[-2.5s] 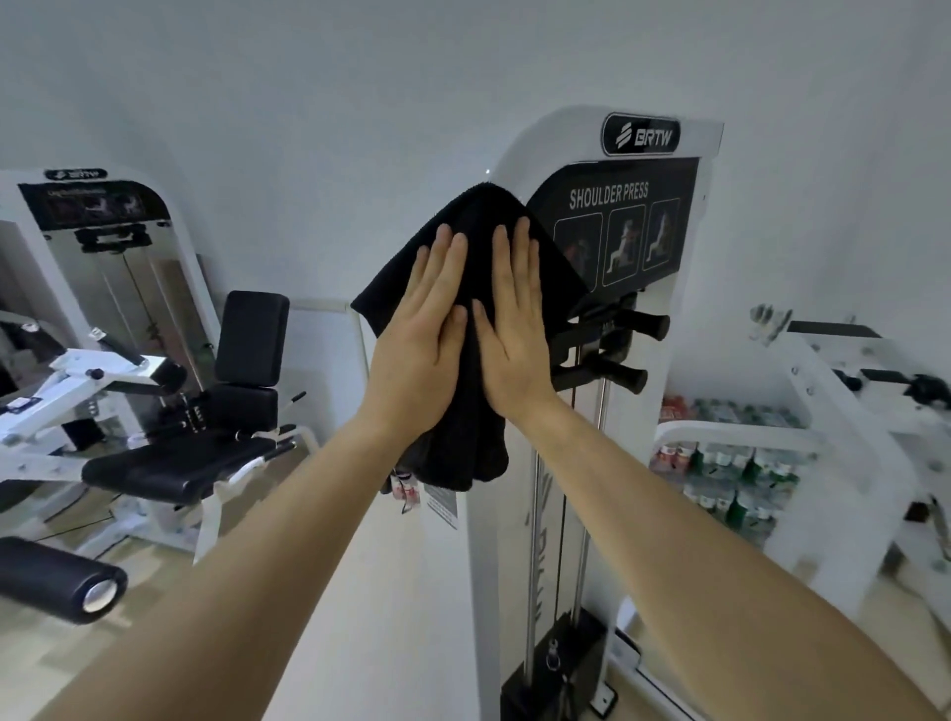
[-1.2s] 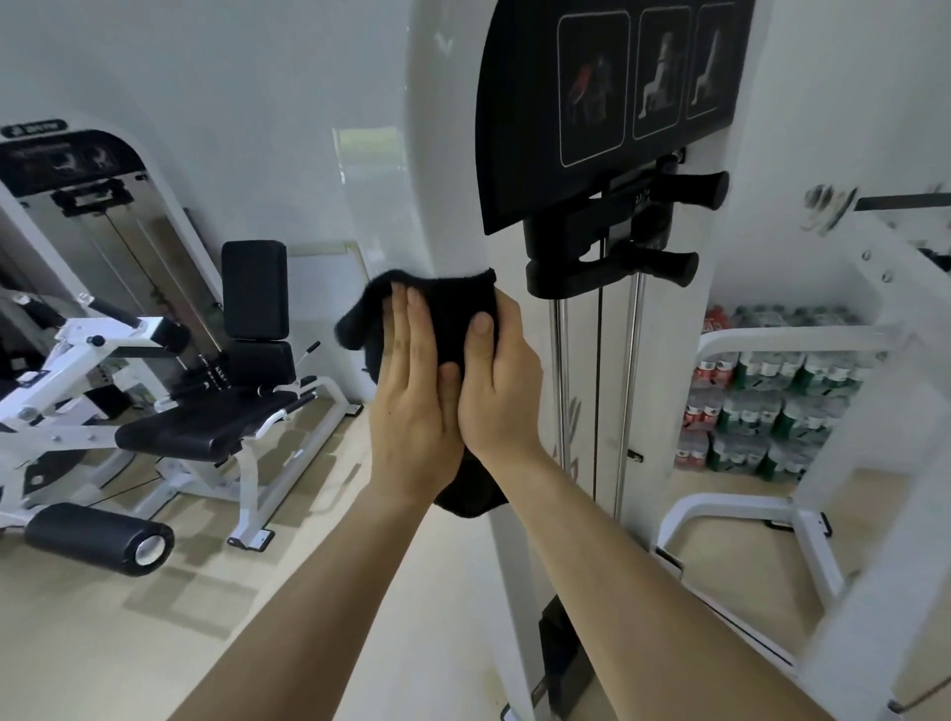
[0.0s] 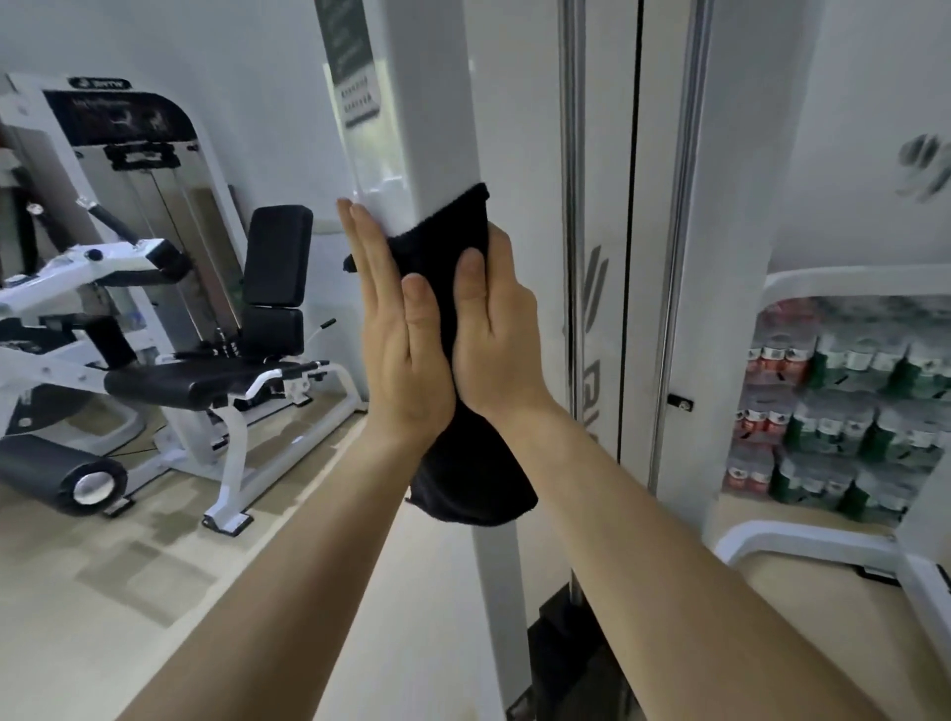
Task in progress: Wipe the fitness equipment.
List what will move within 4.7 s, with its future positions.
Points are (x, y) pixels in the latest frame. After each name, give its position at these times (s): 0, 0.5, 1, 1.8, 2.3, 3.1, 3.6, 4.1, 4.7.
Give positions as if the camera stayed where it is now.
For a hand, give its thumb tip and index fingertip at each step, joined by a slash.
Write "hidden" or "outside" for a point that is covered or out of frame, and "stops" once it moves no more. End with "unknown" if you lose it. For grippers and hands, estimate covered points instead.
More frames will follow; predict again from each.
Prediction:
black cleaning cloth: (458, 364) (481, 491) (504, 607) (499, 635) (503, 687) (504, 717) outside outside outside
left hand: (406, 271)/(356, 221) (445, 392)/(385, 343) (484, 514)/(419, 472) (486, 572)/(461, 569) (491, 625)/(477, 624) (491, 667)/(484, 668) outside outside outside
right hand: (473, 246)/(460, 222) (496, 386)/(467, 370) (513, 506)/(475, 482) (511, 552)/(489, 532) (512, 620)/(507, 587) (518, 648)/(511, 618) (527, 715)/(522, 679) (523, 702)/(520, 668) (521, 719)/(520, 682)

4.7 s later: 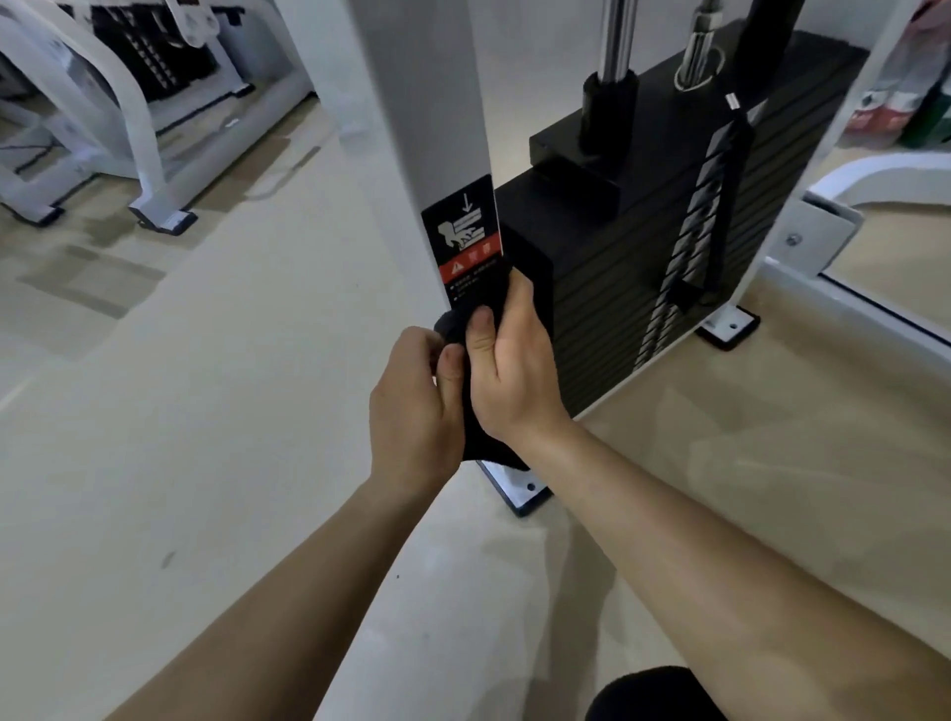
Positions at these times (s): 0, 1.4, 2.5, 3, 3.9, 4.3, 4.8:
black cleaning cloth: (470, 387) (502, 400) (503, 474) (496, 460) hidden hidden hidden
left hand: (448, 347)/(450, 358) (481, 420)/(477, 436) (489, 455)/(488, 470) (483, 436)/(484, 455) unknown
right hand: (478, 293)/(485, 256) (501, 396)/(510, 367) (506, 429)/(514, 421) (510, 417)/(521, 392) unknown

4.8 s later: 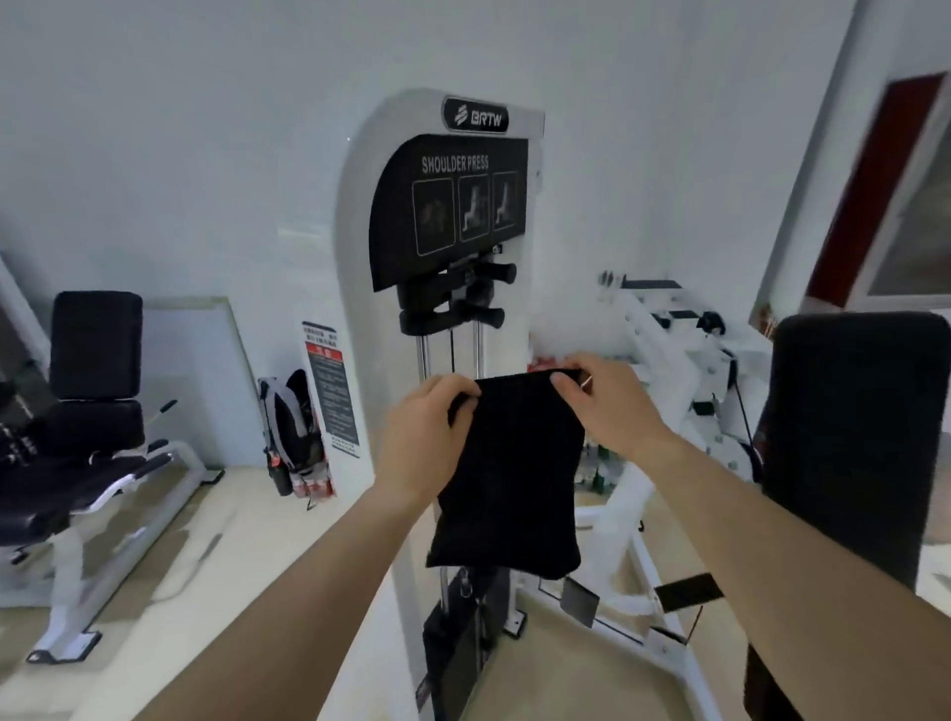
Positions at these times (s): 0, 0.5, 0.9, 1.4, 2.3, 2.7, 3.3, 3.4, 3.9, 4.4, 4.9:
black cleaning cloth: (510, 473) (582, 343) (566, 245) (533, 205) (568, 263) (550, 277) (530, 275) (527, 268) (517, 283) stops
left hand: (470, 400)/(477, 391) (557, 288)/(560, 278) (542, 179)/(550, 174) (541, 161)/(552, 119) (564, 218)/(563, 207) (523, 258)/(517, 258) (524, 267)/(507, 258) (529, 263)/(506, 252) (522, 266)/(497, 255) (525, 264)/(489, 265) (525, 262)/(490, 260)
right hand: (554, 373)/(553, 379) (603, 271)/(601, 279) (585, 195)/(580, 193) (535, 161)/(540, 142) (557, 214)/(558, 208) (551, 239)/(565, 228) (543, 258)/(539, 244) (539, 261)/(535, 245) (534, 269)/(523, 260) (534, 271)/(522, 257) (535, 272)/(522, 265)

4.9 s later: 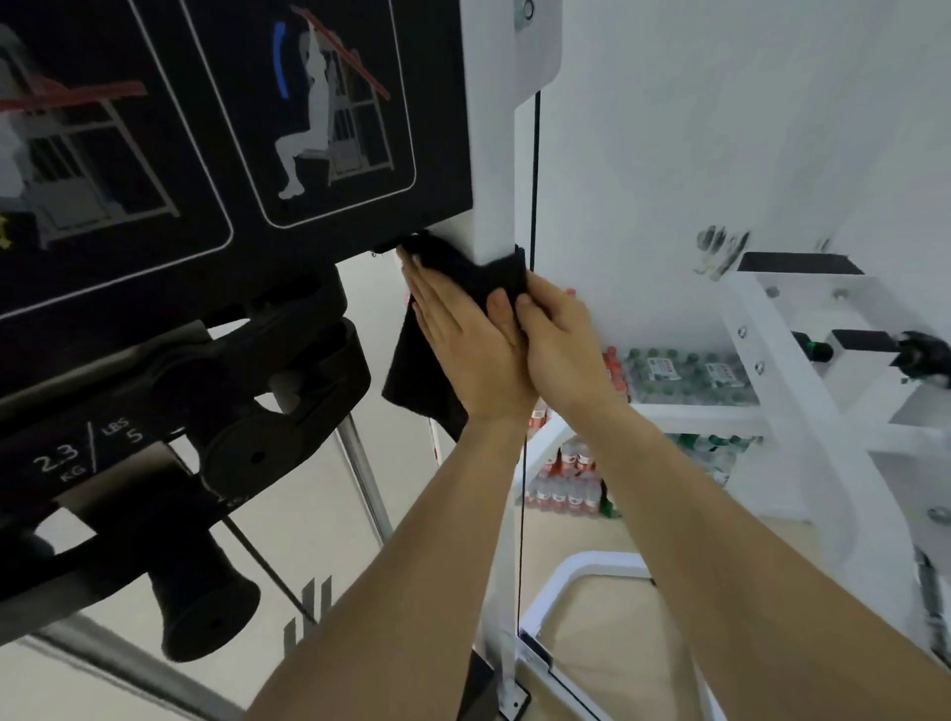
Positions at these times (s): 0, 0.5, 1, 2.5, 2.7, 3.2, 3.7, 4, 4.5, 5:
black cleaning cloth: (461, 334) (466, 426) (460, 409) (472, 494) (480, 518) (461, 631) outside outside (458, 685) (483, 577)
left hand: (488, 276)/(415, 262) (493, 393)/(435, 373) (486, 383)/(428, 352) (498, 478)/(452, 450) (497, 506)/(468, 472) (438, 573)/(447, 575) outside outside (451, 629)/(443, 631) (460, 553)/(459, 527)
right hand: (523, 297)/(489, 278) (516, 415)/(493, 392) (517, 389)/(494, 365) (511, 481)/(500, 490) (515, 504)/(504, 514) (481, 554)/(467, 549) outside outside (492, 652)/(470, 658) (512, 560)/(497, 560)

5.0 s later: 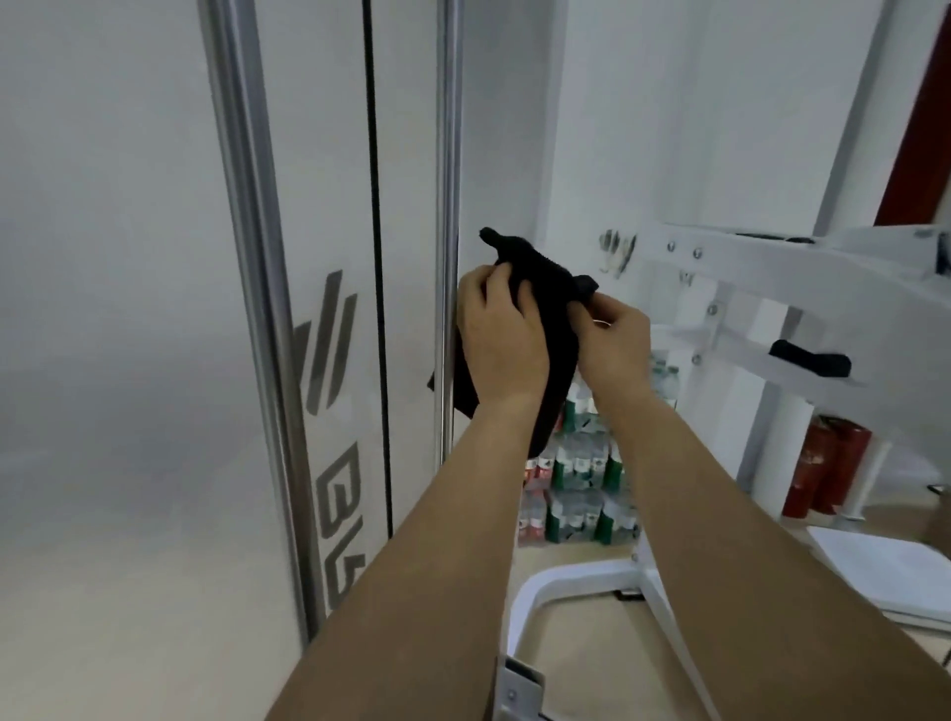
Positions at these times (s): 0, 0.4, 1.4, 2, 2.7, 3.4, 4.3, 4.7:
black cleaning cloth: (538, 334) (521, 286) (505, 309) (499, 394) (498, 417) (494, 466) (477, 581) (477, 613)
left hand: (519, 280)/(509, 265) (542, 228)/(497, 196) (531, 242)/(507, 200) (526, 335)/(482, 303) (531, 364)/(487, 334) (526, 417)/(481, 392) (512, 538)/(467, 524) (512, 565)/(464, 559)
right hand: (571, 305)/(558, 296) (557, 234)/(539, 231) (529, 242)/(539, 249) (542, 348)/(534, 328) (550, 378)/(517, 367) (546, 427)/(527, 418) (532, 536)/(511, 530) (539, 543)/(505, 548)

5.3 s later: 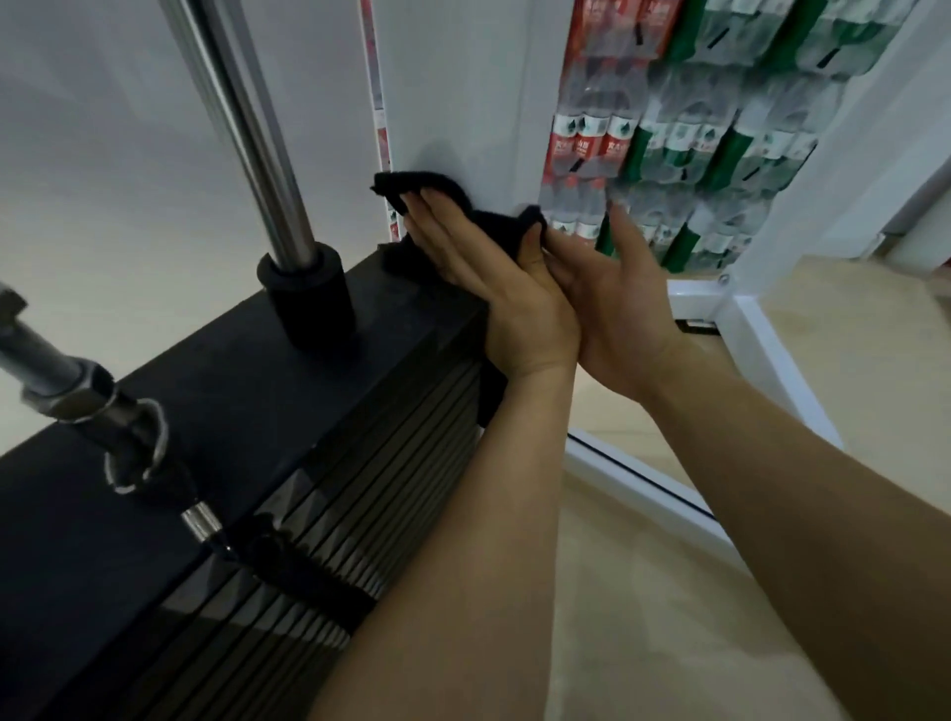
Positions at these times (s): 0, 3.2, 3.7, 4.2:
black cleaning cloth: (475, 253) (461, 528) (450, 544) (437, 562)
left hand: (525, 214)/(429, 204) (440, 597)/(443, 585) (429, 619)/(430, 606) (406, 661)/(407, 624)
right hand: (603, 213)/(518, 234) (457, 518)/(452, 513) unknown

